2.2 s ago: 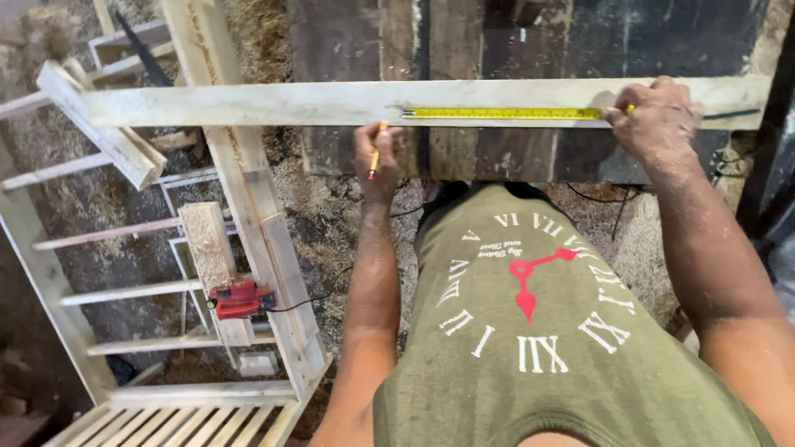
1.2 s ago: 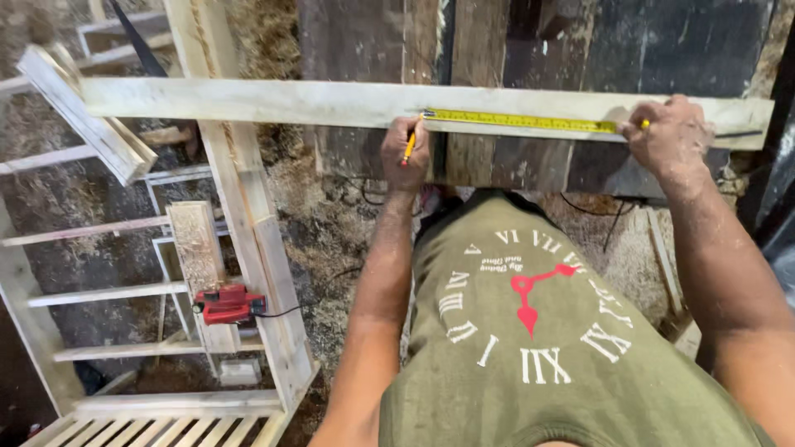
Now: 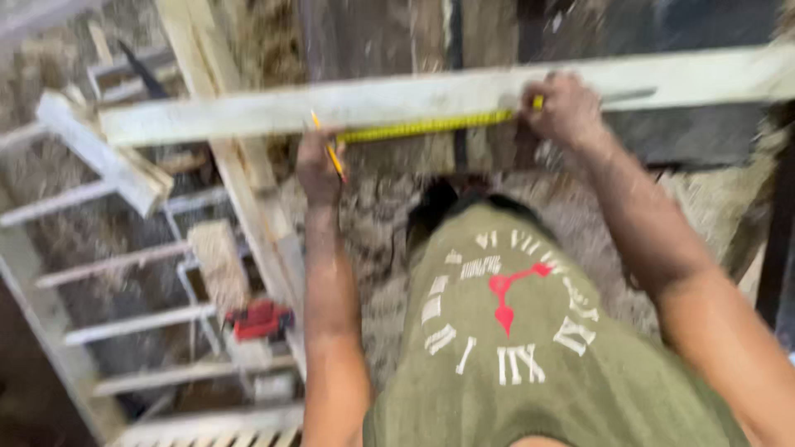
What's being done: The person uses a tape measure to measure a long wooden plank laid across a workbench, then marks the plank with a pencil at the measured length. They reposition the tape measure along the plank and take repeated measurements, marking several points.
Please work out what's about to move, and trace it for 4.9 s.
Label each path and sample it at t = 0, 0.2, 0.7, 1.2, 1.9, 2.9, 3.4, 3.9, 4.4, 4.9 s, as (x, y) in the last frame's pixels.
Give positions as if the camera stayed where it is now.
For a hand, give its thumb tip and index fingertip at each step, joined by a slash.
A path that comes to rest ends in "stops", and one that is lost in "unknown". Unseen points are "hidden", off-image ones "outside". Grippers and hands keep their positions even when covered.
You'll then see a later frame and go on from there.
yellow tape measure: (527, 103) (506, 102) (469, 101) (467, 98) (489, 101) (473, 96) (501, 99) (399, 110) (329, 115) (318, 117)
yellow pencil: (330, 149) (310, 151) (276, 134) (276, 133) (251, 159) (282, 146) (261, 161) (210, 149) (152, 150) (144, 151)
left hand: (339, 146)/(336, 129) (326, 143)/(313, 132) (294, 132)/(282, 118) (295, 131)/(282, 117) (248, 139)/(250, 130) (284, 129)/(284, 127) (263, 139)/(262, 131) (222, 135)/(211, 127) (169, 137)/(152, 130) (161, 139)/(148, 131)
right hand: (519, 112)/(526, 103) (502, 109)/(510, 97) (464, 110)/(477, 106) (465, 108)/(478, 104) (482, 111)/(493, 103) (504, 109)/(511, 99) (495, 110)/(503, 100) (406, 119)/(417, 115) (331, 124)/(341, 121) (328, 127)/(338, 124)

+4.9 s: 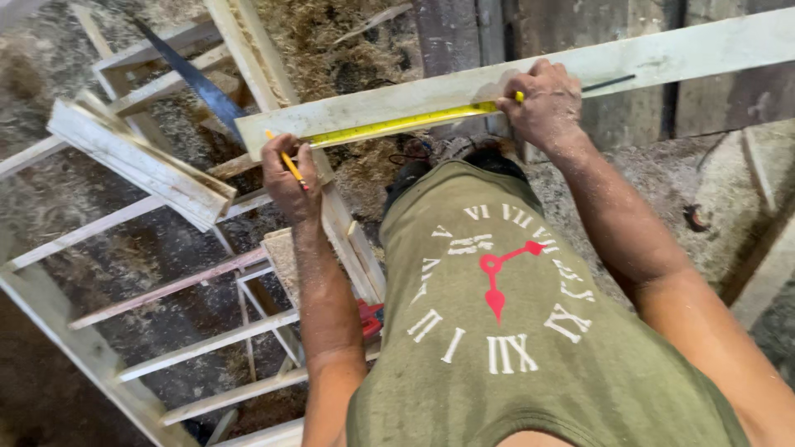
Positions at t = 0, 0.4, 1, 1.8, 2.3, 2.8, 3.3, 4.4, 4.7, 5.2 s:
yellow pencil: (289, 163) (277, 181) (290, 174) stops
left hand: (306, 146)/(291, 139) (282, 159)/(272, 155) (298, 151)/(288, 146) (300, 150)/(289, 147) (302, 147)/(290, 147) (303, 148)/(291, 146) (303, 148)/(290, 146) (304, 148)/(291, 146) (302, 147)/(291, 145) (294, 150)/(288, 150)

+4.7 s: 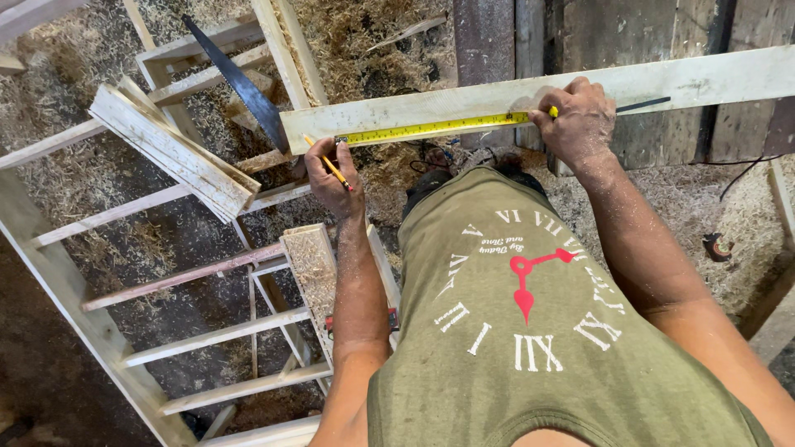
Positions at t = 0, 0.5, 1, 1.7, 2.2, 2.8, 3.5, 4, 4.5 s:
yellow tape measure: (542, 109) (542, 110) (544, 112) (551, 186) (564, 186) (674, 158) (680, 139) (650, 79) (647, 74)
yellow pencil: (330, 165) (327, 167) (295, 149) (338, 182) (330, 190) (303, 217) (340, 202) (360, 204) (365, 210)
left hand: (341, 144)/(330, 141) (331, 146)/(324, 146) (295, 125)/(291, 128) (347, 152)/(335, 151) (352, 156)/(337, 156) (306, 176)/(304, 180) (351, 164)/(346, 166) (365, 174)/(368, 178) (365, 183)/(373, 183)
right hand: (531, 117)/(543, 112) (531, 117)/(543, 111) (539, 114)/(552, 108) (532, 187)/(543, 184) (546, 194)/(555, 180) (652, 167)/(665, 154) (657, 142)/(673, 134) (623, 87)/(646, 77) (620, 85)/(643, 72)

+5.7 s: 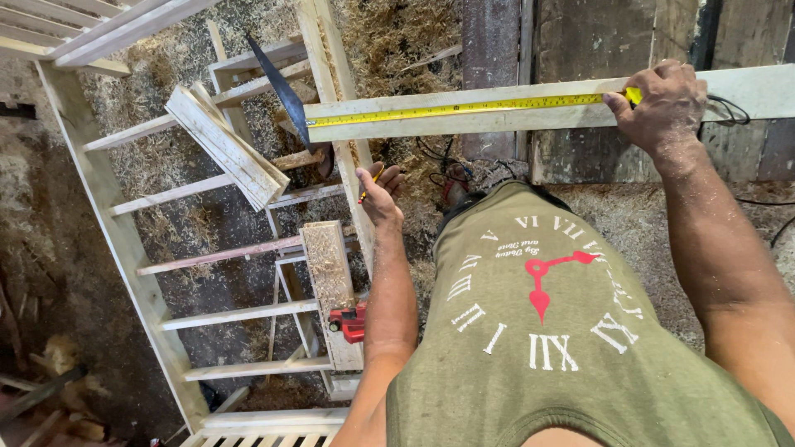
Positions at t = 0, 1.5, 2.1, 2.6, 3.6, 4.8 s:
yellow pencil: (370, 185) (384, 152) (380, 128) (374, 139) (389, 122) (399, 116)
left hand: (355, 171)/(380, 163) (399, 133)/(403, 128) (390, 108)/(391, 96) (380, 112)/(379, 99) (413, 108)/(413, 104) (424, 113)/(419, 114)

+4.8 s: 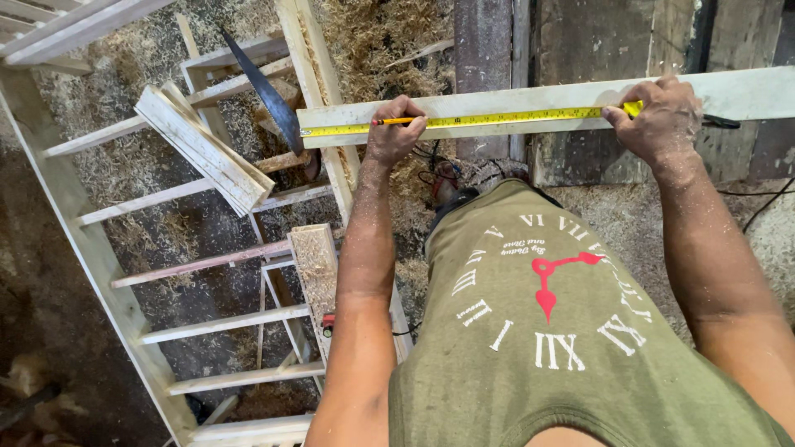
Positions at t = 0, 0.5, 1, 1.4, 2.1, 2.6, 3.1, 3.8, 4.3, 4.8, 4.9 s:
yellow tape measure: (631, 108) (630, 110) (629, 110) (629, 110) (626, 110) (619, 125) (670, 144) outside outside stops
yellow pencil: (396, 120) (396, 120) (396, 121) (394, 118) (417, 139) (348, 166) (383, 162) (431, 156) (419, 149) (417, 159) (416, 160)
left hand: (422, 117)/(417, 118) (423, 117)/(418, 117) (423, 118)/(420, 119) (422, 115)/(418, 116) (411, 125)/(411, 122) (350, 134)/(338, 124) (397, 133)/(369, 120) (438, 132)/(419, 127) (425, 120)/(410, 119) (423, 132)/(411, 125) (422, 131)/(410, 127)
right hand: (608, 116)/(627, 107) (608, 118)/(626, 110) (607, 120)/(627, 112) (607, 119)/(626, 112) (605, 119)/(623, 113) (603, 125)/(613, 118) (646, 145)/(653, 143) (773, 98)/(775, 96) (771, 118)/(780, 108) (762, 122)/(771, 111) (763, 121)/(770, 110)

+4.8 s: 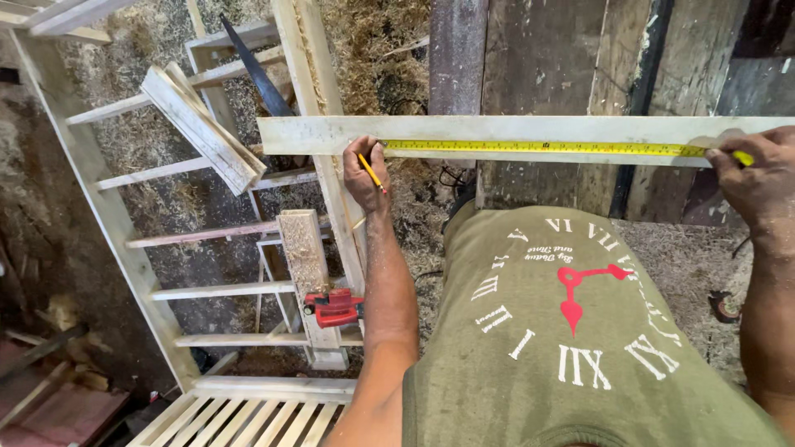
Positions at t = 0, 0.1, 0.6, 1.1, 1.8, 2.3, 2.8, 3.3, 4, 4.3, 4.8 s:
yellow tape measure: (735, 155) (737, 154) (736, 153) (735, 153) (734, 151) (733, 150) (734, 150) (728, 150) (721, 146) stops
yellow pencil: (370, 171) (370, 171) (367, 173) (366, 171) (366, 171) (366, 169) (365, 169) (364, 166) (508, 137) stops
left hand: (376, 146)/(365, 138) (377, 144)/(366, 139) (376, 145)/(365, 141) (376, 144)/(366, 142) (373, 142)/(366, 141) (373, 140)/(364, 138) (373, 140)/(365, 139) (373, 138)/(364, 136) (539, 135)/(542, 130) (535, 137)/(530, 135) (538, 138)/(534, 137)
right hand: (719, 162)/(728, 153) (719, 162)/(727, 151) (717, 166)/(726, 151) (713, 164)/(722, 152) (706, 162)/(725, 154) (703, 160)/(721, 152) (700, 160)/(723, 152) (690, 157)/(712, 153) (685, 153)/(706, 150) stops

